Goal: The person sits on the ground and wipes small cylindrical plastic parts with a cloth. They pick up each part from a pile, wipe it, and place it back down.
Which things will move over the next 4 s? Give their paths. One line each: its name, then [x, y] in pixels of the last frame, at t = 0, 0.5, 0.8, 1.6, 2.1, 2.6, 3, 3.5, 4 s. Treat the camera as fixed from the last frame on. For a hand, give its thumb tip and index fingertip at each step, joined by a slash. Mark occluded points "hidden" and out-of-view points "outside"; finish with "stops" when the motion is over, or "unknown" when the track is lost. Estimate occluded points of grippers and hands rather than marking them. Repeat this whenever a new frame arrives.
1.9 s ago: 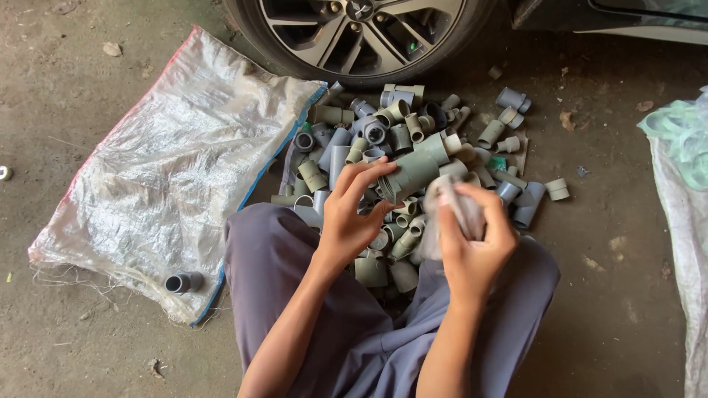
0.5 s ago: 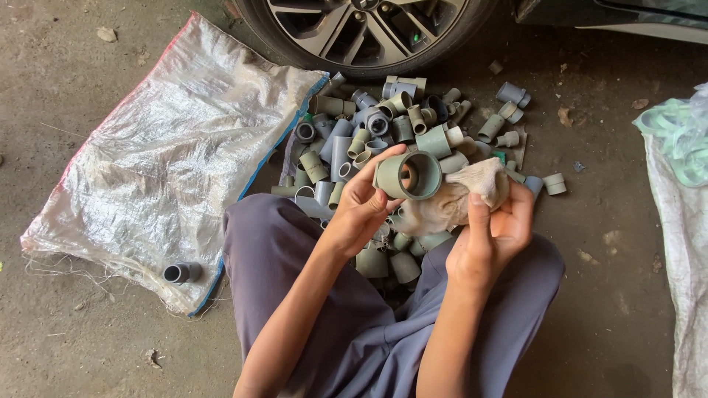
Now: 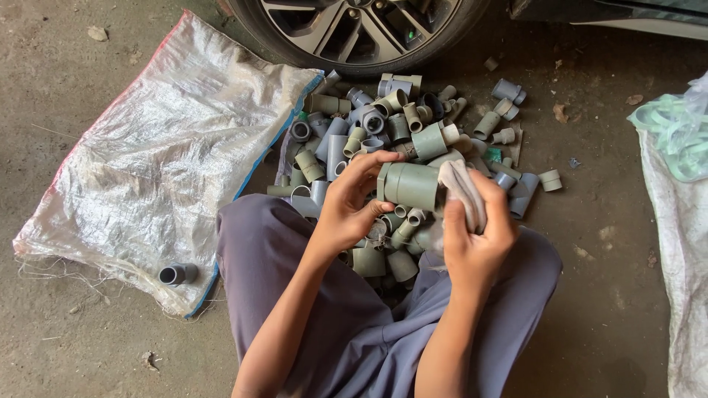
large gray-green threaded PVC adapter: [408, 186] [402, 188] [387, 173] [371, 167] [382, 189] [374, 182] [378, 194] [383, 208] [366, 182]
beige wiping cloth: [460, 199] [442, 223] [432, 207] [415, 188] [426, 209] [406, 212] [418, 212] [404, 257] [404, 216]
left hand: [398, 202]/[393, 152] [388, 200]/[389, 153] [376, 190]/[368, 140] [358, 189]/[348, 137] [370, 203]/[370, 158] [361, 199]/[352, 150] [366, 207]/[364, 160] [368, 220]/[372, 177] [351, 188]/[344, 151]
right hand: [458, 194]/[468, 176] [434, 206]/[425, 190] [413, 213]/[458, 176] [406, 188]/[420, 155] [426, 199]/[416, 183] [411, 198]/[417, 171] [405, 210]/[423, 193] [415, 210]/[419, 200] [387, 209]/[407, 173]

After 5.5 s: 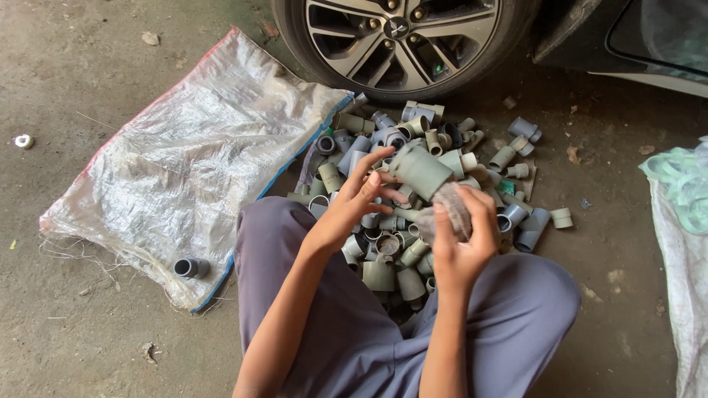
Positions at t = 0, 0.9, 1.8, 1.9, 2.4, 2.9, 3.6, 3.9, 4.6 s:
large gray-green threaded PVC adapter: [419, 169] [403, 181] [388, 176] [389, 179] [391, 190] [381, 172] [390, 195] [382, 186] [393, 192]
beige wiping cloth: [446, 212] [421, 226] [406, 218] [403, 221] [406, 272] [399, 223] [442, 278] [397, 251] [388, 252]
left hand: [378, 173]/[391, 150] [382, 171]/[395, 147] [368, 160]/[377, 150] [374, 160]/[384, 146] [377, 187]/[395, 153] [358, 162]/[367, 139] [372, 185]/[396, 156] [366, 174]/[381, 147] [390, 189]/[396, 156]
right hand: [442, 202]/[455, 189] [421, 205]/[434, 191] [405, 209]/[418, 182] [408, 209]/[416, 188] [409, 208]/[410, 193] [375, 209]/[409, 181] [411, 224]/[391, 214] [401, 215]/[401, 196] [401, 211]/[387, 205]

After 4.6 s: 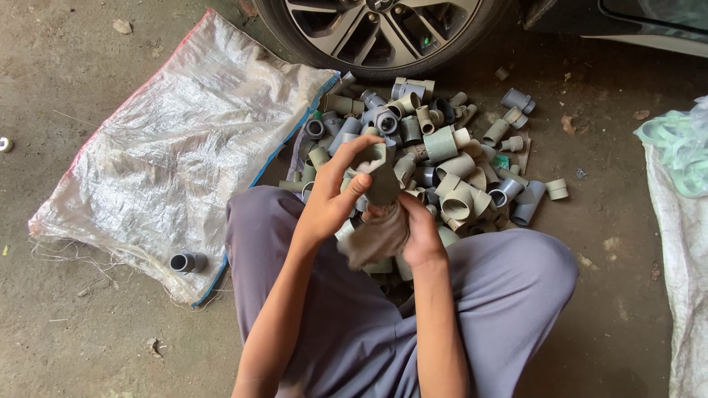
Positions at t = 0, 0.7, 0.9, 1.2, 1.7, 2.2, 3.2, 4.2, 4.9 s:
large gray-green threaded PVC adapter: [376, 174] [367, 171] [364, 178] [360, 167] [378, 176] [370, 163] [373, 172] [368, 169] [355, 155]
beige wiping cloth: [378, 235] [373, 250] [408, 267] [382, 210] [406, 271] [396, 205] [387, 264] [377, 253] [384, 193]
left hand: [372, 170]/[377, 136] [355, 158]/[371, 130] [352, 165]/[370, 137] [338, 154]/[354, 129] [365, 162]/[382, 134] [352, 151]/[366, 127] [353, 159]/[378, 135] [353, 155]/[374, 128] [334, 140]/[337, 124]
right hand: [389, 192]/[376, 187] [382, 195]/[371, 182] [385, 201]/[381, 216] [358, 212]/[392, 176] [403, 204]/[388, 206] [386, 194]/[391, 181] [396, 200]/[375, 209] [376, 200]/[369, 194] [369, 188]/[389, 169]

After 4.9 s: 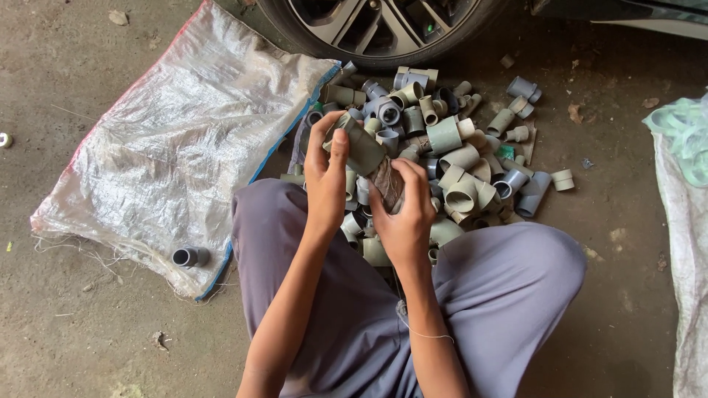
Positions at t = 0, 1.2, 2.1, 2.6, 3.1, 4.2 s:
large gray-green threaded PVC adapter: [357, 146] [361, 153] [376, 167] [339, 155] [358, 142] [388, 159]
beige wiping cloth: [387, 186] [390, 216] [396, 246] [398, 227] [414, 177] [443, 158]
left hand: [335, 131]/[338, 113] [345, 140]/[353, 113] [359, 156]/[381, 124] [296, 151]/[331, 110] [352, 148]/[345, 106] [389, 168]/[390, 127]
right hand: [372, 181]/[393, 161] [366, 198]/[398, 162] [392, 197]/[380, 190] [390, 203]/[379, 201] [413, 190]/[423, 173] [447, 180]/[465, 152]

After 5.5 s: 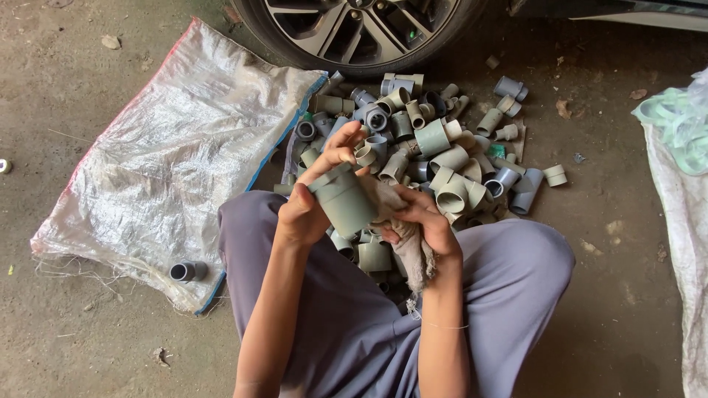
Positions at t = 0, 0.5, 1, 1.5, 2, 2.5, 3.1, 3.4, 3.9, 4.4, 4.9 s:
large gray-green threaded PVC adapter: [344, 199] [355, 168] [350, 157] [338, 147] [357, 174] [368, 178] [373, 164] [377, 168] [386, 178] [393, 192] [398, 203]
beige wiping cloth: [405, 234] [386, 166] [403, 168] [395, 170] [414, 183] [398, 187] [401, 188] [408, 181] [432, 173] [449, 166] [456, 174]
left hand: [300, 193]/[357, 162] [353, 172]/[359, 139] [350, 157]/[344, 129] [341, 154]/[327, 119] [318, 154]/[367, 137] [327, 163]/[372, 143] [379, 172]/[382, 140] [383, 176]/[381, 144] [380, 175]/[385, 148] [380, 174]/[397, 161] [373, 174]/[416, 164]
right hand: [399, 213]/[383, 191] [406, 199]/[388, 170] [423, 190]/[403, 164] [415, 191]/[388, 167] [422, 184]/[430, 149] [403, 202]/[411, 164] [394, 195]/[396, 171] [401, 184]/[401, 167] [430, 177]/[412, 168] [455, 180]/[424, 169] [460, 187]/[431, 177]

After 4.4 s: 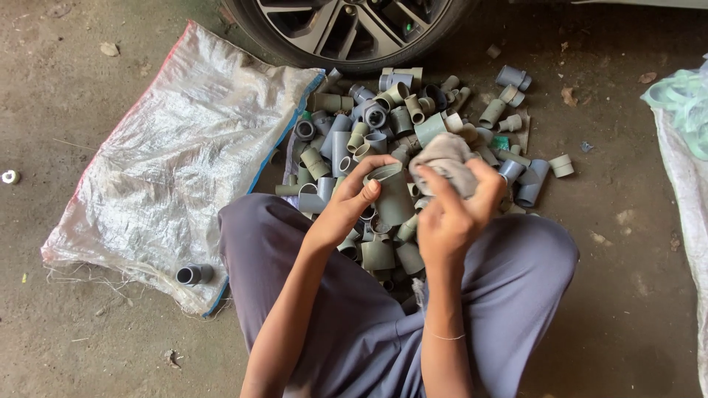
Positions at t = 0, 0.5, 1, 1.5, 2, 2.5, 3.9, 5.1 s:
large gray-green threaded PVC adapter: [389, 193] [393, 206] [389, 200] [382, 186] [369, 173] [359, 170] [380, 216] [392, 211]
beige wiping cloth: [445, 166] [452, 175] [423, 183] [426, 181] [401, 180] [415, 179] [426, 218] [450, 209]
left hand: [374, 176]/[393, 161] [365, 178]/[411, 165] [360, 178]/[397, 164] [359, 168]/[392, 150] [352, 158]/[371, 142] [345, 158]/[356, 137] [359, 206]/[406, 187] [369, 187]/[415, 179]
right hand: [452, 180]/[419, 170] [457, 187]/[426, 179] [431, 190]/[402, 192] [438, 197]/[403, 194] [419, 199]/[381, 189] [427, 193]/[395, 199] [418, 215]/[416, 210] [456, 206]/[449, 196]

